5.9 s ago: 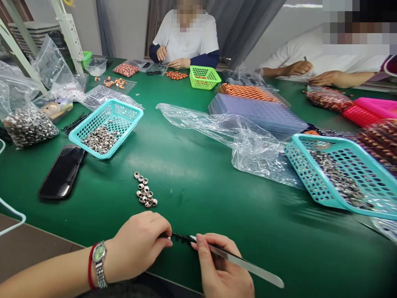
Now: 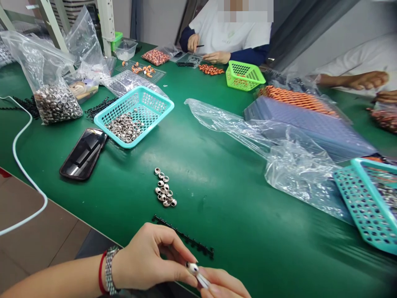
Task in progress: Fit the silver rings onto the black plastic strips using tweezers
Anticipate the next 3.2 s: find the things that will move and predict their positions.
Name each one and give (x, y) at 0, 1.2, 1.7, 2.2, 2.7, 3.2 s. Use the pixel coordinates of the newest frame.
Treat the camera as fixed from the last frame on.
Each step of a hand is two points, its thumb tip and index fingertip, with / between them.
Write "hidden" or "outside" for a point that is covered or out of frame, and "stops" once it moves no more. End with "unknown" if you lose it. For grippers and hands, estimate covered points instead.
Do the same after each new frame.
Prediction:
metal tweezers with white tips: hidden hidden (271, 283) (271, 288) (281, 292) (235, 290)
black plastic strip: (184, 237) (184, 237) (193, 238) (192, 238) (186, 231) (186, 231)
left hand: outside/(191, 270) (163, 173)/(164, 178) (182, 249)/(182, 257) (182, 245)/(181, 256) (181, 247)/(185, 253) (197, 262)/(196, 246)

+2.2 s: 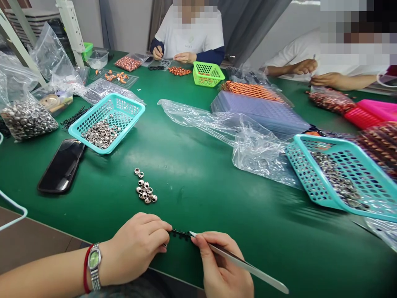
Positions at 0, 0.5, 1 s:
metal tweezers with white tips: (238, 262) (248, 263) (209, 270)
black plastic strip: (174, 232) (165, 226) (165, 226)
left hand: (166, 240)/(166, 251) (162, 241)/(166, 246) (176, 252)/(176, 238)
right hand: (202, 235)/(200, 243) (205, 236)/(205, 240) (187, 255)/(191, 262)

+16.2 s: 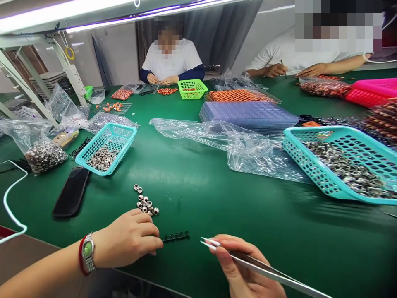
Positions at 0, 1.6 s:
metal tweezers with white tips: (264, 268) (248, 285)
black plastic strip: (165, 239) (150, 240)
left hand: (158, 241)/(158, 248) (178, 270)/(184, 273)
right hand: (213, 248)/(214, 247) (202, 257)/(202, 262)

